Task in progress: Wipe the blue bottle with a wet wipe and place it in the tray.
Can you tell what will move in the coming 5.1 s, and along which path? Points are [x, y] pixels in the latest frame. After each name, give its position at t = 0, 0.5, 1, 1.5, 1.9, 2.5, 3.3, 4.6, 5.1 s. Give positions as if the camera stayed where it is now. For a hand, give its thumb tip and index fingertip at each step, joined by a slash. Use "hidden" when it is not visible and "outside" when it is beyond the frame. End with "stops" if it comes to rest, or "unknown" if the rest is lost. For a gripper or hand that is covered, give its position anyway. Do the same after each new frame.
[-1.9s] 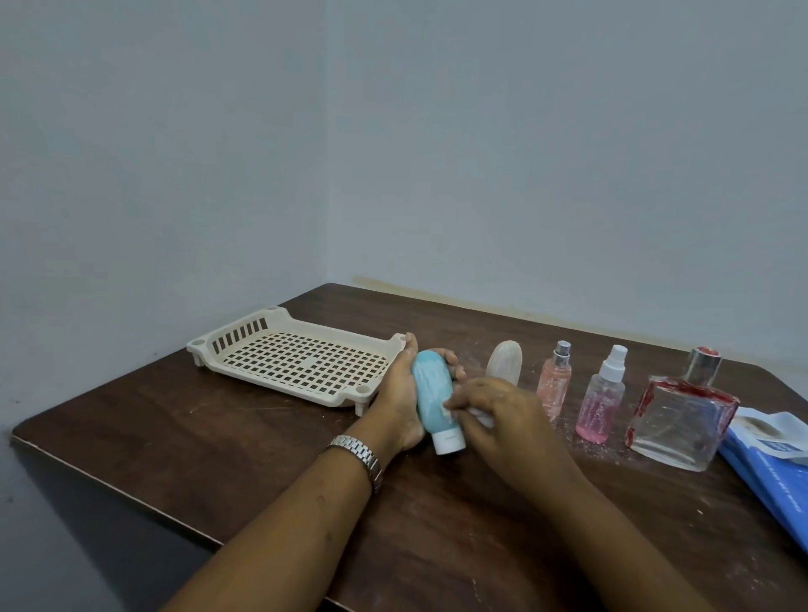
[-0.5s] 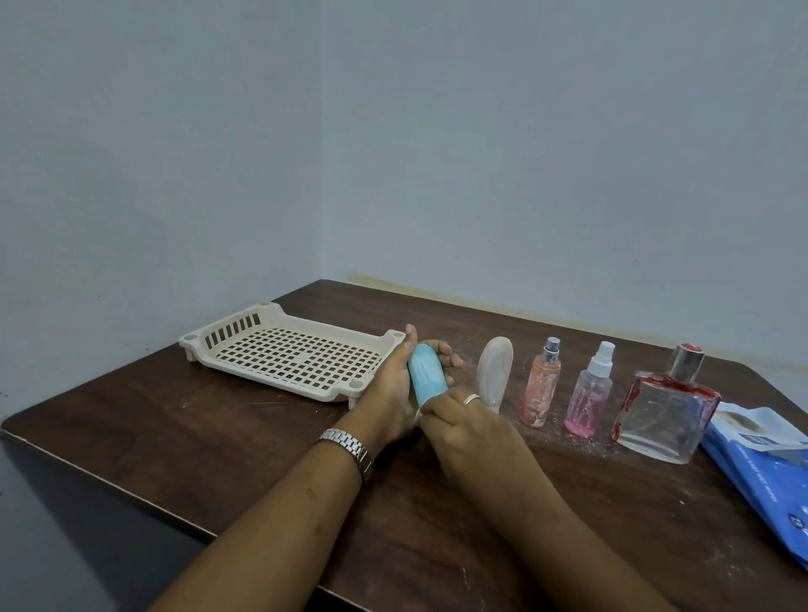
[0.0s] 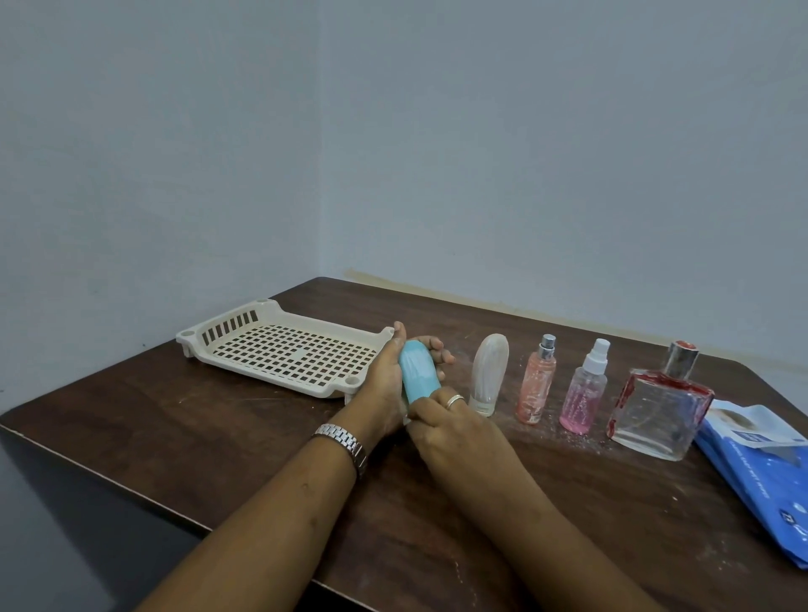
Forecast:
blue squeeze bottle with white cap: [420, 380] [416, 384] [417, 390] [425, 396] [426, 399] [432, 401] stops
white wet wipe: [408, 420] [434, 414] [461, 408] [473, 395] [474, 396] [480, 390] [477, 392] [478, 394] [481, 397]
left hand: [403, 318]/[441, 351] [399, 318]/[442, 353] [399, 321]/[455, 350] [406, 320]/[469, 351] [394, 313]/[481, 365] [404, 314]/[465, 385] [407, 316]/[475, 376] [410, 320]/[460, 361] [406, 316]/[476, 369]
right hand: [422, 459]/[411, 443] [424, 425]/[408, 421] [439, 404]/[429, 394] [446, 386]/[441, 374] [451, 387]/[443, 378] [457, 378]/[451, 368] [453, 380]/[448, 368] [457, 384]/[450, 372] [456, 389]/[448, 379]

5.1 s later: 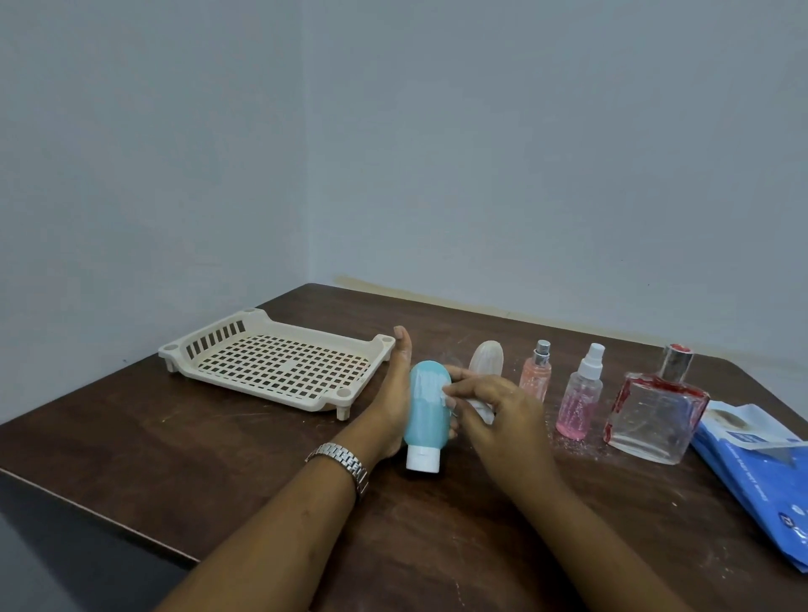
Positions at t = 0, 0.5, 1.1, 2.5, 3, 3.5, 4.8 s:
white wet wipe: [477, 406] [441, 368] [428, 356] [495, 379] [483, 389] [440, 380] [411, 393]
left hand: [399, 325]/[472, 379] [403, 326]/[462, 391] [414, 330]/[470, 393] [467, 444]/[467, 388] [452, 450]/[454, 418] [450, 447]/[449, 424] [442, 438]/[438, 429]
right hand: [452, 399]/[444, 389] [449, 380]/[437, 367] [444, 386]/[431, 365] [468, 370]/[466, 370] [458, 380]/[456, 374] [447, 379]/[434, 372] [431, 405]/[410, 393]

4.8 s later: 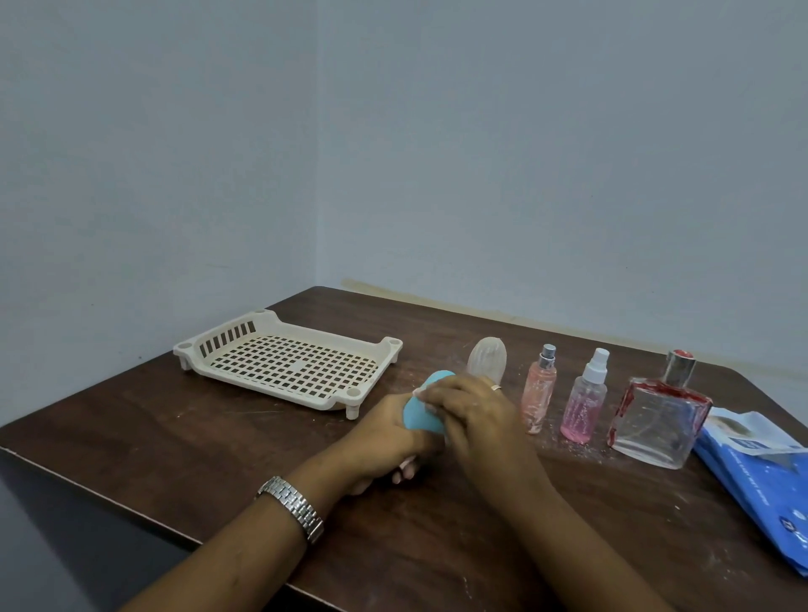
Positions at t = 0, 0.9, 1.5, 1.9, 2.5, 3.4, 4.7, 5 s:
blue squeeze bottle with white cap: [423, 413] [414, 406] [427, 413] [410, 432] [438, 418] [406, 384] [418, 398] [404, 377]
white wet wipe: [419, 394] [439, 385] [453, 379] [464, 380] [482, 382] [434, 427] hidden [412, 427]
left hand: [449, 438]/[445, 430] [402, 356]/[441, 419] [417, 368]/[448, 415] [398, 363]/[433, 443] [439, 381]/[451, 434] [385, 350]/[418, 379] [403, 359]/[446, 387] [394, 358]/[432, 383]
right hand: [439, 406]/[418, 394] [428, 413]/[408, 405] [456, 384]/[445, 369] [402, 427]/[388, 415] [460, 365]/[449, 366] [421, 404]/[415, 398] [428, 391]/[404, 380] [411, 421]/[396, 409]

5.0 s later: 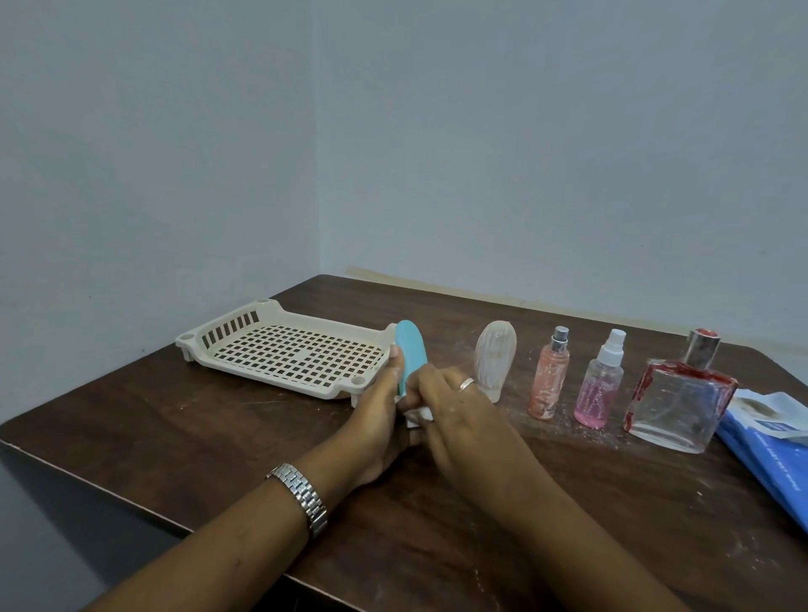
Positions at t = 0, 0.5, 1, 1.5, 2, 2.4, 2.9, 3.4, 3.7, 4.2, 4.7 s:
blue squeeze bottle with white cap: [410, 363] [412, 366] [422, 375] [420, 385] [400, 369] [394, 358] [387, 350] [390, 351] [416, 369] [433, 388] [444, 397]
white wet wipe: [419, 415] [439, 402] [464, 382] [461, 388] [394, 404] [443, 399] [440, 394] [443, 394] [483, 382] [449, 369] [469, 381]
left hand: [399, 344]/[440, 370] [413, 344]/[441, 358] [404, 344]/[437, 354] [407, 346]/[430, 361] [378, 340]/[393, 344] [378, 333]/[400, 336] [413, 348]/[414, 328] [417, 353]/[416, 330] [445, 383]/[435, 353] [470, 413]/[455, 380] [473, 425]/[463, 394]
right hand: [418, 409]/[402, 397] [425, 400]/[433, 384] [449, 381]/[438, 372] [441, 381]/[433, 366] [406, 414]/[384, 405] [425, 401]/[433, 391] [447, 380]/[442, 371] [450, 381]/[446, 373] [464, 371]/[458, 366] [457, 361]/[446, 343] [473, 368]/[459, 357]

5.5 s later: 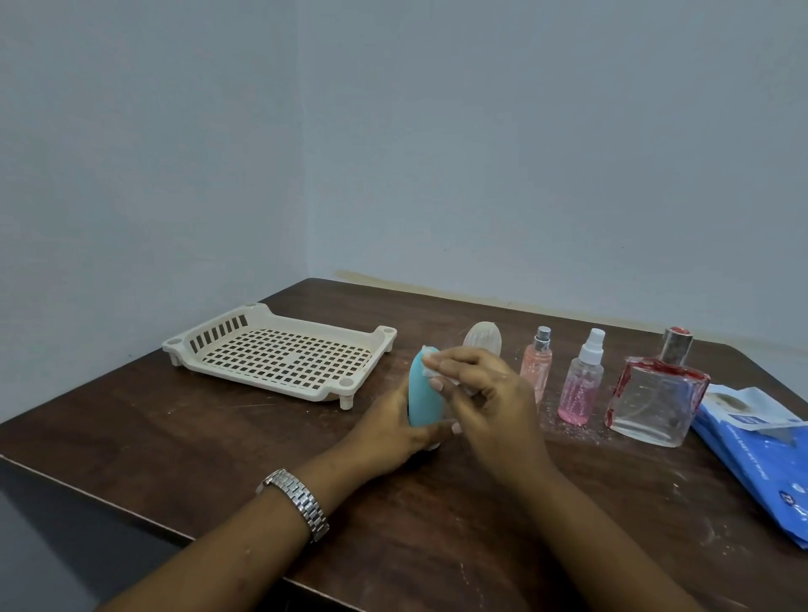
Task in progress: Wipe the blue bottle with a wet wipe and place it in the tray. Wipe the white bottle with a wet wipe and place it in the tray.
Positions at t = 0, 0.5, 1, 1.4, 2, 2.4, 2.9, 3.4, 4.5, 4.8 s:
blue squeeze bottle with white cap: [424, 395] [410, 374] [409, 384] [402, 375] [406, 375] [359, 315] [212, 316] [202, 327] [199, 323] [205, 327]
white wet wipe: [436, 358] [412, 411] [440, 393] [437, 422] [466, 414] [448, 413] [387, 360] [382, 366] [380, 368] [390, 362]
left hand: [458, 423]/[450, 385] [413, 365]/[428, 371] [406, 353]/[436, 367] [401, 356]/[409, 344] [412, 359]/[408, 339] [358, 298]/[352, 285] [206, 301]/[206, 285] [198, 311]/[203, 298] [216, 332]/[203, 272] [246, 303]/[222, 226]
right hand: [432, 376]/[424, 352] [436, 413]/[407, 421] [435, 398]/[419, 391] [433, 424]/[418, 415] [461, 414]/[448, 405] [441, 414]/[430, 403] [380, 356]/[373, 344] [370, 363]/[364, 352] [372, 368]/[364, 357] [382, 362]/[373, 349]

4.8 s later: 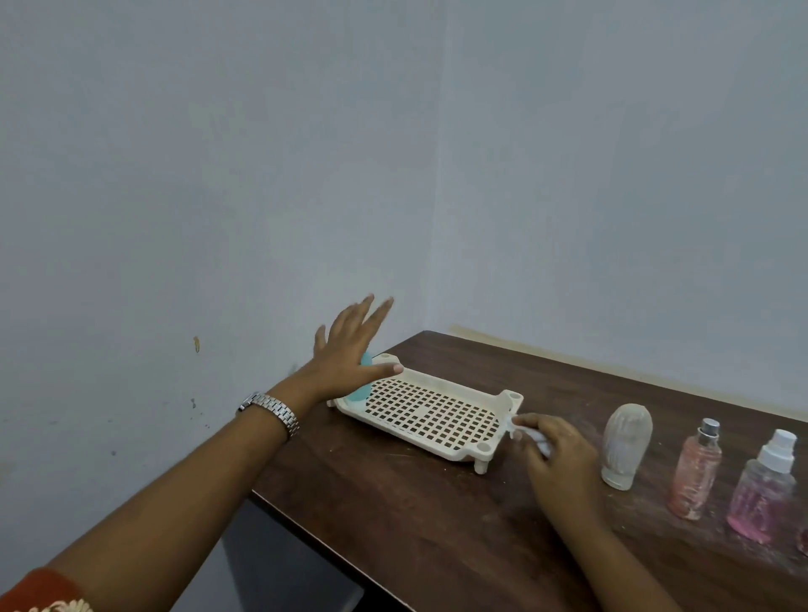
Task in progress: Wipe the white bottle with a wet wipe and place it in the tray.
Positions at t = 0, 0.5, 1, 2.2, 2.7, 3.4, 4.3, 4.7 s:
white wet wipe: [530, 435] [657, 487] [676, 499] [654, 474] [646, 484] [624, 479] [637, 480] [640, 470]
white squeeze bottle: [625, 445] [625, 445] [625, 445] [596, 445] stops
left hand: [407, 366]/[390, 298] [613, 472]/[599, 409] [636, 494]/[597, 391] [615, 498]/[589, 398] [610, 496]/[589, 400] [622, 497]/[594, 401] [621, 501]/[589, 408] [623, 506]/[610, 467]
right hand: [522, 433]/[513, 419] [674, 509]/[652, 486] [694, 517]/[673, 505] [649, 468]/[631, 454] [629, 479]/[612, 466] [626, 481]/[610, 470] [610, 471]/[611, 469] [627, 463]/[640, 451]

